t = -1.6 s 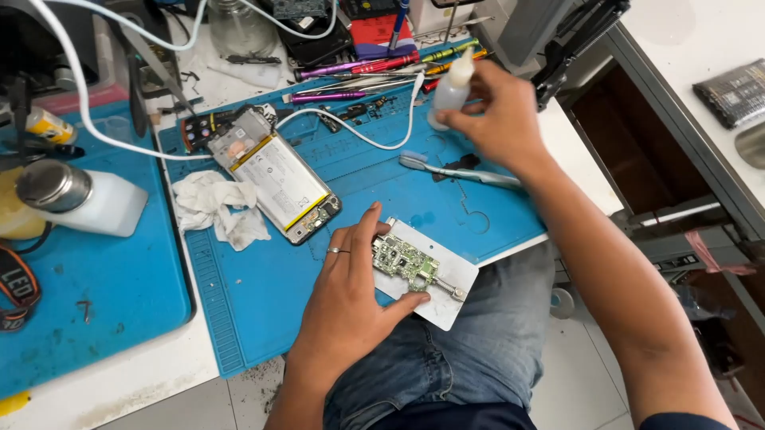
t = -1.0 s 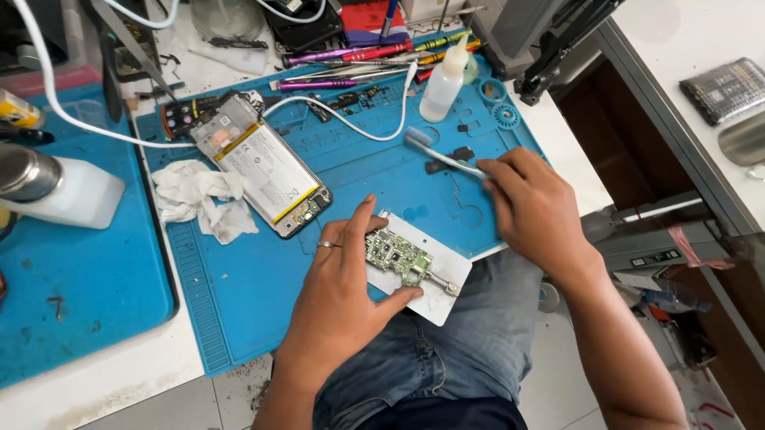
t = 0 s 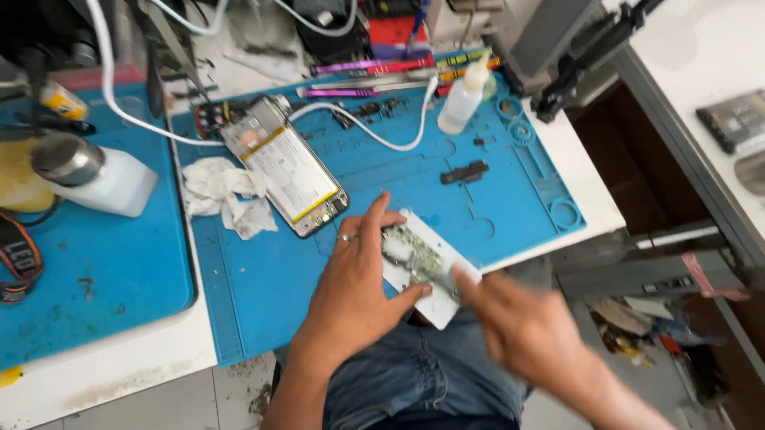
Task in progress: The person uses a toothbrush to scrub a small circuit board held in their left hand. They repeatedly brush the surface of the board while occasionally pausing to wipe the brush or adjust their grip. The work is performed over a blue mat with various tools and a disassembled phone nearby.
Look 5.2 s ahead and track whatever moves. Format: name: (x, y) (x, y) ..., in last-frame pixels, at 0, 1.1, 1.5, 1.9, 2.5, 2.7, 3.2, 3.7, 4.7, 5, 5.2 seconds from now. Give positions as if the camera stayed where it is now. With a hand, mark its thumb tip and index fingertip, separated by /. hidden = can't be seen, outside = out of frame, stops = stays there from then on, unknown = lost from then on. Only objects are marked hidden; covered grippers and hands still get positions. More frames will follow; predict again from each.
toothbrush: (449, 275) (483, 276) (487, 281) (489, 284) (489, 285) (483, 286) (459, 294) (474, 265) (496, 251) (515, 239) (492, 240)
left hand: (433, 288)/(391, 195) (437, 286)/(397, 196) (438, 286)/(398, 195) (437, 287)/(397, 196) (440, 290)/(396, 196) (440, 289)/(396, 194) (439, 289)/(397, 195) (442, 288)/(396, 195) (441, 290)/(399, 199) (416, 292)/(404, 195) (415, 299)/(400, 198)
right hand: (492, 310)/(460, 272) (506, 309)/(492, 276) (519, 315)/(499, 280) (520, 322)/(498, 284) (518, 313)/(499, 280) (510, 317)/(493, 281) (491, 328)/(468, 294) (497, 297)/(482, 264) (528, 283)/(503, 246) (534, 270)/(526, 235) (526, 241)/(501, 229)

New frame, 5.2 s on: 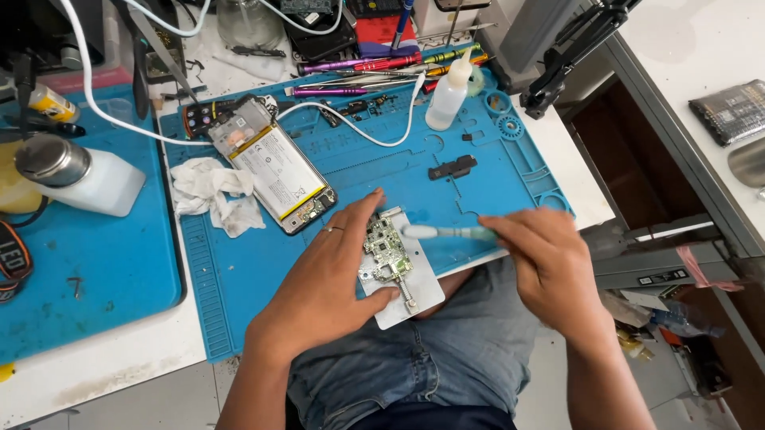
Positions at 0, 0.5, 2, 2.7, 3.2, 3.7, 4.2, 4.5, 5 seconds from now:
toothbrush: (472, 233) (432, 217) (408, 239) (410, 242) (443, 214) (453, 213) (435, 197) (437, 202) (414, 217)
green circuit board in metal holder: (392, 265) (393, 267) (395, 266) (394, 267) (400, 257) (402, 258) (407, 262) stops
left hand: (399, 293)/(383, 193) (390, 283)/(356, 199) (392, 281)/(360, 202) (394, 284)/(351, 199) (403, 285)/(366, 199) (403, 275)/(376, 199) (409, 281)/(373, 198) stops
right hand: (509, 234)/(484, 222) (491, 227)/(442, 203) (444, 233)/(418, 227) (426, 247)/(418, 232) (456, 218)/(447, 203) (449, 219)/(457, 204) (437, 168)/(455, 204) (436, 174)/(446, 196) (406, 188)/(427, 216)

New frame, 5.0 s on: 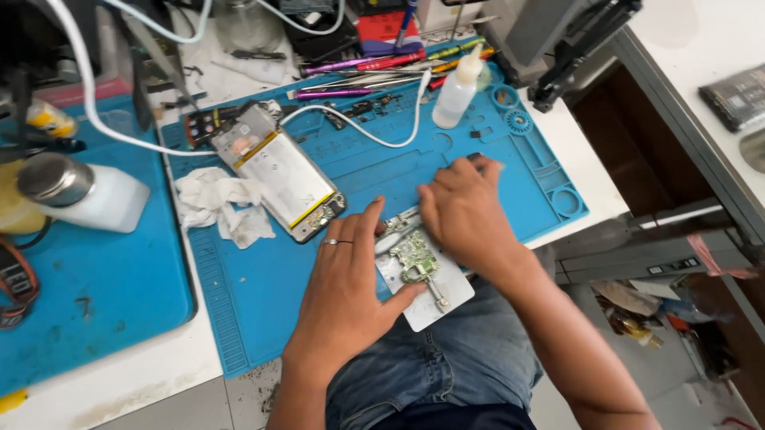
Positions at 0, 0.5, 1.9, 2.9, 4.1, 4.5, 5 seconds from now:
toothbrush: (428, 219) (451, 202) (456, 210) (458, 215) (460, 228) (458, 220) (468, 203)
crumpled white tissue: (222, 204) (222, 204) (234, 203) (242, 260) (191, 301) (168, 314) (188, 306)
left hand: (427, 283)/(386, 199) (424, 286)/(386, 203) (250, 233)/(215, 179) (281, 267)/(241, 272) (198, 291)/(215, 275) (184, 305)/(215, 332) (204, 292)/(234, 294)
right hand: (419, 190)/(440, 217) (449, 175)/(452, 187) (453, 182)/(470, 203) (455, 187)/(477, 210) (459, 198)/(478, 226) (460, 191)/(474, 221) (464, 176)/(483, 199)

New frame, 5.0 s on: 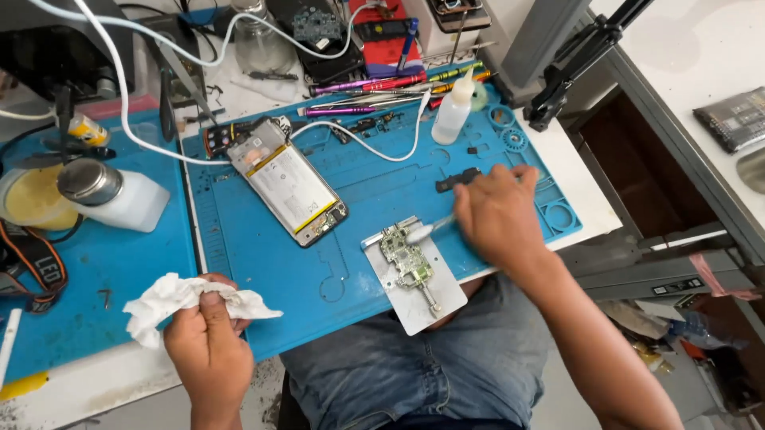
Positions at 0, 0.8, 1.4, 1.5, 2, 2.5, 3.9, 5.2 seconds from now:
toothbrush: (460, 215) (467, 233) (447, 239) (455, 216) (445, 208) (470, 315) (449, 192) (452, 182)
crumpled white tissue: (194, 301) (198, 292) (248, 295) (249, 295) (247, 289) (245, 282) (271, 287) (231, 268)
left hand: (209, 289)/(237, 293) (202, 289)/(232, 336) (235, 284)/(255, 335) (237, 286)/(254, 295) (259, 292)/(241, 338) (254, 280)/(260, 256) (303, 287)/(288, 264) (225, 260)/(228, 244)
right hand: (457, 189)/(475, 212) (457, 216)/(477, 239) (443, 212)/(465, 233) (453, 188)/(467, 215) (440, 183)/(458, 206) (449, 388)/(450, 304) (453, 197)/(443, 177) (480, 183)/(454, 171)

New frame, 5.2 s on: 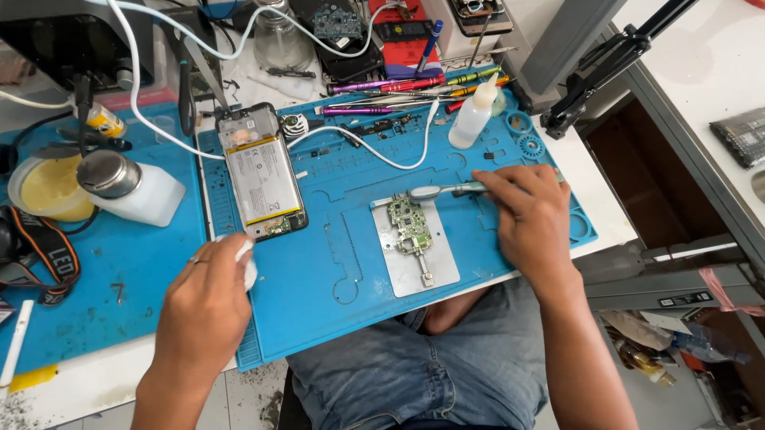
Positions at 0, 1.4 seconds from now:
crumpled white tissue: (247, 265) (226, 238)
left hand: (241, 257)/(245, 241) (208, 248)/(215, 214)

